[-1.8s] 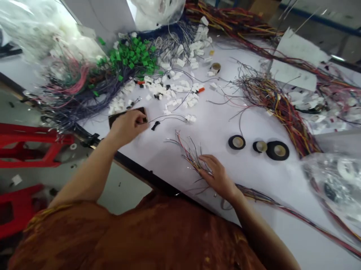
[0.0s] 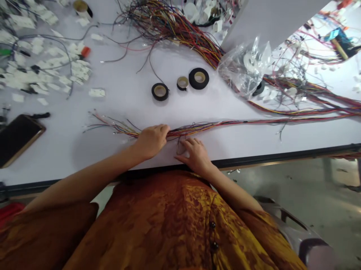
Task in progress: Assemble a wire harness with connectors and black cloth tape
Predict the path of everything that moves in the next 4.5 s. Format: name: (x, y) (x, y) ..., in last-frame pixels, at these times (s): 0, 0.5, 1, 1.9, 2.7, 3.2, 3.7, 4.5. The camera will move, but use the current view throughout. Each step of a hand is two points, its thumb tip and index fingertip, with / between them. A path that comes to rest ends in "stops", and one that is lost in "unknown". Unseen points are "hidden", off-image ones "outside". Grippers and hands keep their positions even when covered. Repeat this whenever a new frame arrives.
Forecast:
multicolored wire harness: (180, 132) (192, 130) (195, 118) (186, 116) (197, 127) (198, 137) (194, 138) (190, 135)
left hand: (163, 137)/(168, 133) (169, 114)/(167, 113) (177, 131)/(181, 124) (135, 149)/(145, 136) (153, 137)/(150, 127) (142, 157)/(138, 154) (142, 136)/(152, 132) (119, 131)/(121, 133)
right hand: (176, 150)/(179, 143) (209, 149)/(201, 145) (184, 160)/(176, 161) (196, 118)/(196, 120) (222, 137)/(221, 137) (228, 119)/(216, 119) (146, 172)/(149, 166) (187, 116)/(184, 119)

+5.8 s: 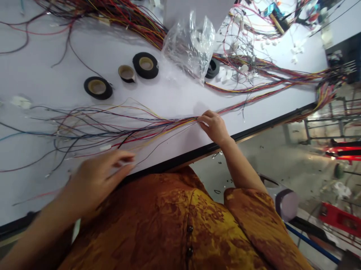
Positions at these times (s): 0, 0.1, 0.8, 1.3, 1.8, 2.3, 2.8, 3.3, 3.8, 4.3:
multicolored wire harness: (172, 124) (173, 124) (169, 122) (161, 122) (156, 126) (157, 130) (165, 130) (178, 131) (181, 125) (177, 124)
left hand: (132, 168)/(132, 159) (159, 156)/(159, 146) (147, 128)/(148, 131) (122, 129)/(120, 136) (122, 144)/(121, 133) (89, 148)/(91, 135) (116, 160)/(119, 147) (176, 129)/(177, 131) (177, 124)/(178, 128) (175, 127)/(172, 126)
right hand: (200, 121)/(196, 123) (198, 121)/(196, 123) (195, 118)/(195, 120) (195, 121)/(190, 121) (179, 135)/(177, 134) (196, 113)/(194, 114) (193, 126)/(193, 126) (197, 131)/(195, 130) (204, 126)/(202, 127) (189, 127)/(190, 129)

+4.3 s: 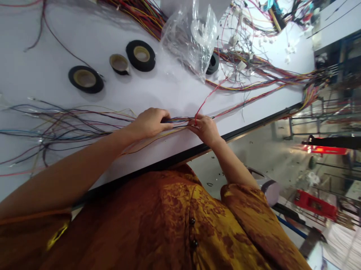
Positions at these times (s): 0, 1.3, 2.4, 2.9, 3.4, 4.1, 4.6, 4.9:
multicolored wire harness: (175, 122) (181, 126) (148, 128) (135, 135) (142, 137) (139, 140) (128, 141) (140, 138)
medium black tape roll: (86, 79) (86, 79) (86, 79) (86, 79) (86, 79) (68, 37) (64, 24) (64, 24)
left hand: (174, 125)/(170, 124) (176, 128)/(172, 130) (90, 136)/(96, 133) (40, 148)/(49, 142) (145, 143)/(140, 121) (74, 191)/(98, 170) (97, 169)/(106, 154) (86, 103)/(99, 107)
right hand: (187, 125)/(188, 127) (217, 128)/(211, 121) (199, 120)/(197, 125) (268, 92)/(261, 100) (130, 151)/(141, 152) (92, 57)/(84, 60) (89, 102)/(93, 116) (106, 120)/(113, 123)

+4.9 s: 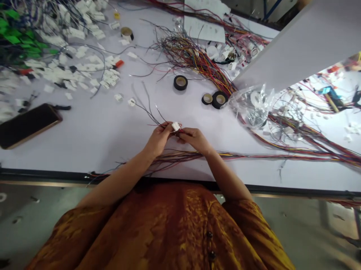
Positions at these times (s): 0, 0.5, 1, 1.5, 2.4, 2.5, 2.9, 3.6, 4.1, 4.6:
multicolored wire harness: (192, 155) (198, 149) (192, 151) (195, 148) (202, 146) (201, 147) (202, 147) (201, 149) (211, 146) (211, 148)
left hand: (176, 123)/(177, 126) (154, 126)/(159, 129) (136, 146)/(137, 148) (172, 119)/(174, 121) (170, 121)/(172, 124) (170, 121)/(171, 124) (169, 121)/(170, 121) (175, 129)/(174, 131) (174, 127)/(174, 124) (180, 123)/(178, 125)
right hand: (178, 135)/(178, 137) (204, 116)/(198, 122) (179, 127)/(177, 133) (182, 123)/(180, 127) (176, 139)/(176, 135) (173, 137)/(174, 134) (174, 135)/(172, 137) (172, 134)/(173, 139) (182, 133)/(180, 134) (185, 135)/(183, 135)

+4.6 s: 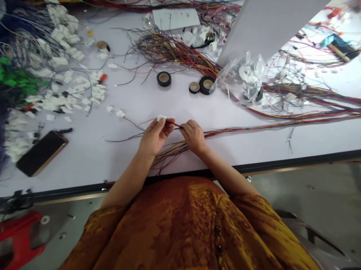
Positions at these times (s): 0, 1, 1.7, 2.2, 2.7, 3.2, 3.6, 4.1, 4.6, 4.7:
multicolored wire harness: (207, 135) (197, 136) (193, 140) (210, 132) (199, 138) (201, 136) (203, 136) (198, 141) (215, 134) (199, 141)
large black cloth tape roll: (207, 85) (192, 118) (187, 119) (183, 139) (189, 123) (173, 135) (177, 141) (179, 117) (178, 119) (188, 119)
left hand: (167, 118)/(168, 120) (176, 123)/(174, 117) (164, 119)/(168, 118) (167, 114)/(169, 114) (171, 117)/(172, 116) (173, 120)/(174, 119) (172, 121)/(173, 120) (179, 137)/(181, 133) (182, 136)/(182, 132) (172, 130)/(173, 127)
right hand: (180, 129)/(178, 130) (197, 108)/(192, 105) (186, 108)/(184, 110) (188, 129)/(183, 122) (189, 115)/(182, 112) (172, 148)/(169, 131) (180, 146)/(174, 131) (182, 113)/(181, 107) (183, 121)/(187, 114) (189, 118)/(190, 113)

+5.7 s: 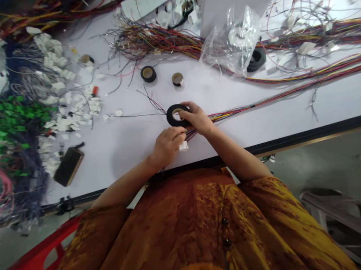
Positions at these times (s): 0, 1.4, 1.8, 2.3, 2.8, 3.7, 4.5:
multicolored wire harness: (212, 119) (204, 127) (198, 132) (190, 134) (188, 134) (190, 134) (181, 132)
large black cloth tape roll: (179, 116) hidden (186, 112) (184, 121) (188, 124) hidden (186, 80)
left hand: (185, 139)/(186, 139) (190, 118)/(188, 119) (186, 134)/(188, 137) (179, 122)/(179, 124) (180, 119)/(180, 122) (176, 116)/(173, 124) (157, 121)/(156, 125)
right hand: (178, 112)/(179, 106) (172, 143)/(173, 129) (192, 124)/(187, 113) (186, 130)/(180, 122) (183, 125)/(186, 125) unknown

